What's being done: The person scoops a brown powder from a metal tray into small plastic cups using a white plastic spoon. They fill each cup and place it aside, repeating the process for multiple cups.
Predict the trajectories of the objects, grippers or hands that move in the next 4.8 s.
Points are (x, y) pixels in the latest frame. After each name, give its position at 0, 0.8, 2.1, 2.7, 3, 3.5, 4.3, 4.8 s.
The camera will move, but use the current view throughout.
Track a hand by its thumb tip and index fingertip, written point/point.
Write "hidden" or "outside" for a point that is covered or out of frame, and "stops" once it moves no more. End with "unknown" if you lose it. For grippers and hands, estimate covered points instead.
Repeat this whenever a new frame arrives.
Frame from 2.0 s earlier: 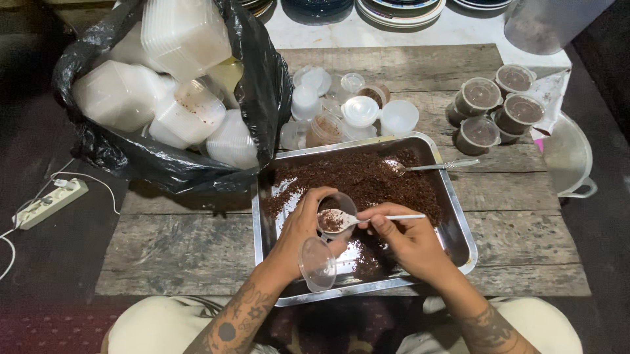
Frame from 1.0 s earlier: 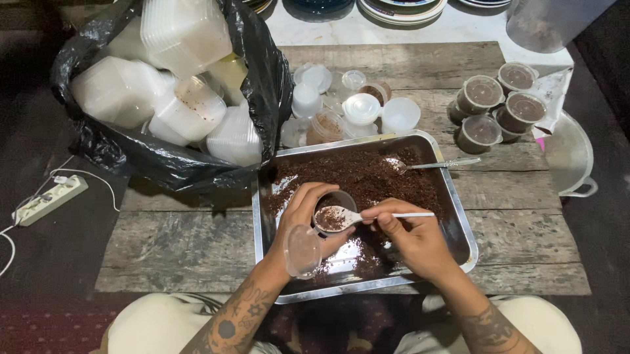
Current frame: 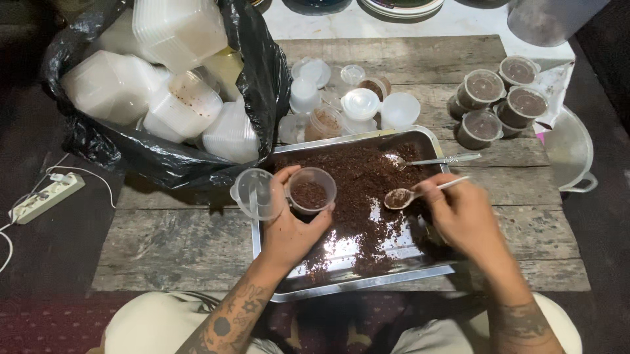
clear plastic cup with hinged lid: (311, 192) (333, 204) (332, 212) (334, 212) (333, 211) (328, 212) (310, 191) (310, 196)
white plastic spoon: (424, 192) (391, 206) (377, 208) (379, 206) (375, 206) (363, 216) (421, 188) (392, 199)
left hand: (329, 206)/(297, 169) (352, 227)/(330, 174) (347, 225)/(335, 185) (350, 230)/(337, 189) (350, 229)/(336, 187) (339, 228)/(326, 179) (330, 207)/(302, 165) (330, 204)/(306, 169)
right hand: (423, 183)/(418, 190) (387, 208)/(376, 203) (386, 203)/(368, 204) (384, 205)/(367, 207) (382, 203)/(366, 205) (364, 216)/(353, 215) (432, 176)/(411, 186) (387, 199)/(384, 200)

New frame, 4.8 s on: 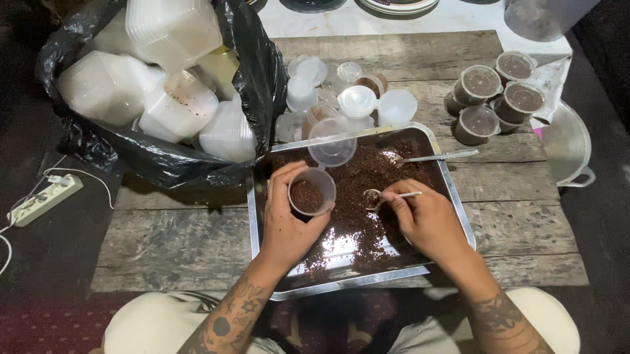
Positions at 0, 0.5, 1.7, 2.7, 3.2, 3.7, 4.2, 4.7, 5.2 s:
clear plastic cup with hinged lid: (310, 193) (325, 196) (329, 191) (294, 175) (313, 174) (335, 193) (335, 193) (337, 198) (338, 201)
white plastic spoon: (392, 197) (379, 212) (400, 195) (396, 195) (415, 183) (414, 194) (394, 205) (383, 204) (375, 208)
left hand: (330, 201)/(306, 166) (349, 217)/(324, 173) (340, 218)/(330, 168) (255, 164)/(312, 171) (323, 194)/(312, 161) (353, 218)/(334, 170) (351, 217)/(333, 175) (349, 218)/(336, 171) (347, 220)/(340, 179)
right hand: (387, 196)/(384, 198) (376, 216)/(364, 209) (396, 191)/(390, 200) (392, 193)/(386, 200) (418, 174)/(402, 182) (430, 189)/(402, 188) (396, 209)/(380, 202) (390, 202)/(370, 201) (377, 207)/(361, 205)

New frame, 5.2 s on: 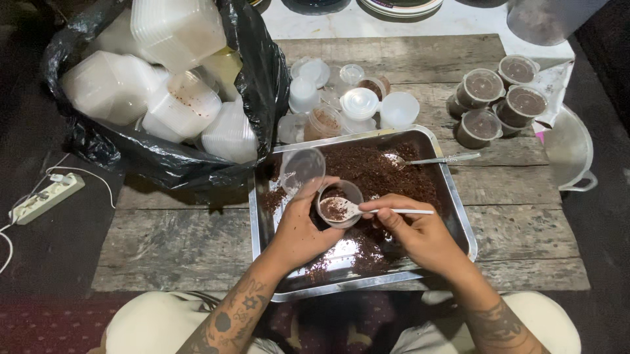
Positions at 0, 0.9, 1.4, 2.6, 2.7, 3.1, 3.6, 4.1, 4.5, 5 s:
clear plastic cup with hinged lid: (339, 204) (338, 208) (337, 205) (336, 211) (335, 211) (336, 211) (335, 209) (332, 209) (332, 207) (326, 195)
white plastic spoon: (375, 210) (375, 214) (378, 210) (371, 215) (379, 210) (374, 215) (378, 211) (367, 221) (389, 211) (383, 232)
left hand: (347, 223)/(341, 182) (345, 222)/(343, 178) (353, 224)/(341, 179) (349, 223)/(345, 189) (351, 227)/(343, 187) (345, 231)/(338, 191) (352, 234)/(334, 185) (346, 230)/(326, 180) (340, 219)/(328, 179) (340, 209)/(325, 166)
right hand: (377, 210)/(361, 208) (377, 213)/(362, 211) (383, 210)/(366, 208) (374, 215)/(357, 214) (387, 208)/(366, 208) (377, 215)/(360, 212) (379, 211)/(365, 209) (367, 221)/(355, 216) (396, 208)/(377, 207) (377, 234)/(371, 239)

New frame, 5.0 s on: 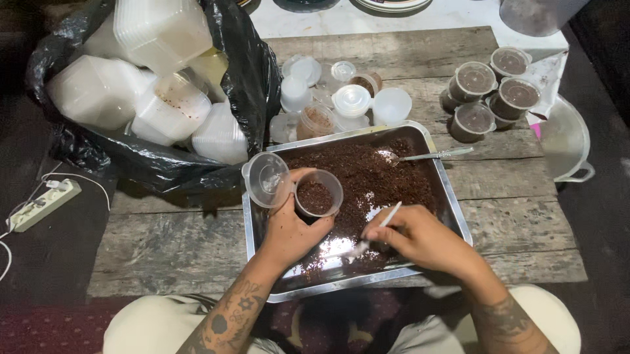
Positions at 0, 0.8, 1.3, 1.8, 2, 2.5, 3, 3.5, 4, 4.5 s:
clear plastic cup with hinged lid: (318, 195) (306, 189) (307, 190) (312, 192) (316, 193) (330, 203) (324, 203) (328, 214) (332, 222) (332, 222)
white plastic spoon: (377, 230) (363, 224) (395, 203) (403, 196) (417, 188) (395, 193) (388, 201) (384, 207) (371, 225) (367, 219)
left hand: (332, 208)/(316, 166) (327, 198)/(298, 162) (329, 200)/(302, 163) (332, 205)/(307, 167) (335, 209)/(313, 166) (347, 226)/(332, 178) (335, 227)/(326, 175) (349, 233)/(326, 191) (344, 238)/(336, 199) (345, 234)/(339, 198)
right hand: (370, 232)/(365, 237) (355, 227)/(351, 226) (393, 198)/(388, 202) (398, 197)/(391, 196) (413, 184)/(406, 182) (399, 191)/(388, 189) (390, 201)/(380, 197) (384, 210)/(372, 209) (369, 227)/(357, 234) (364, 220)/(355, 227)

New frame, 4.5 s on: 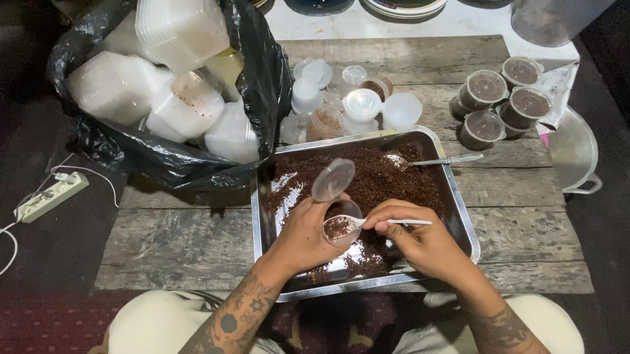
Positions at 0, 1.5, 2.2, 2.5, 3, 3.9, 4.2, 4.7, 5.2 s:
white plastic spoon: (377, 222) (376, 218) (380, 215) (378, 215) (381, 213) (376, 213) (379, 209) stops
left hand: (354, 236)/(350, 200) (354, 234)/(346, 194) (353, 234)/(345, 194) (355, 232)/(346, 191) (355, 235)/(346, 192) (356, 235)/(346, 191) (352, 231)/(351, 187) (351, 232)/(342, 178) (353, 231)/(341, 187)
right hand: (374, 223)/(364, 229) (374, 218)/(364, 219) (378, 216)/(367, 219) (376, 216)/(366, 217) (383, 212)/(372, 214) (374, 212)/(366, 213) (376, 210)/(367, 209) (387, 205)/(374, 206) (385, 212)/(373, 210)

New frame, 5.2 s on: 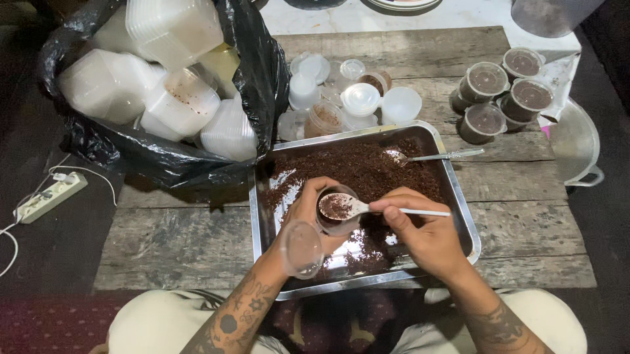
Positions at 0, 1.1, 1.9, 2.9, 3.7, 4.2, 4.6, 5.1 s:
clear plastic cup with hinged lid: (338, 209) (336, 210) (338, 210) (340, 212) (343, 213) (338, 207) (312, 186) (298, 184)
white plastic spoon: (382, 208) (378, 209) (375, 212) (383, 209) (385, 209) (386, 214) (463, 180) (394, 206)
left hand: (352, 228)/(339, 184) (357, 230)/(342, 183) (356, 229)/(343, 184) (353, 230)/(341, 186) (349, 234)/(347, 187) (351, 231)/(338, 183) (333, 201)/(306, 162) (324, 190)/(285, 161)
right hand: (384, 208)/(372, 206) (377, 210)/(367, 206) (375, 213)/(365, 209) (383, 208)/(371, 208) (382, 211)/(373, 207) (382, 216)/(371, 210) (483, 165)/(453, 178) (389, 206)/(380, 205)

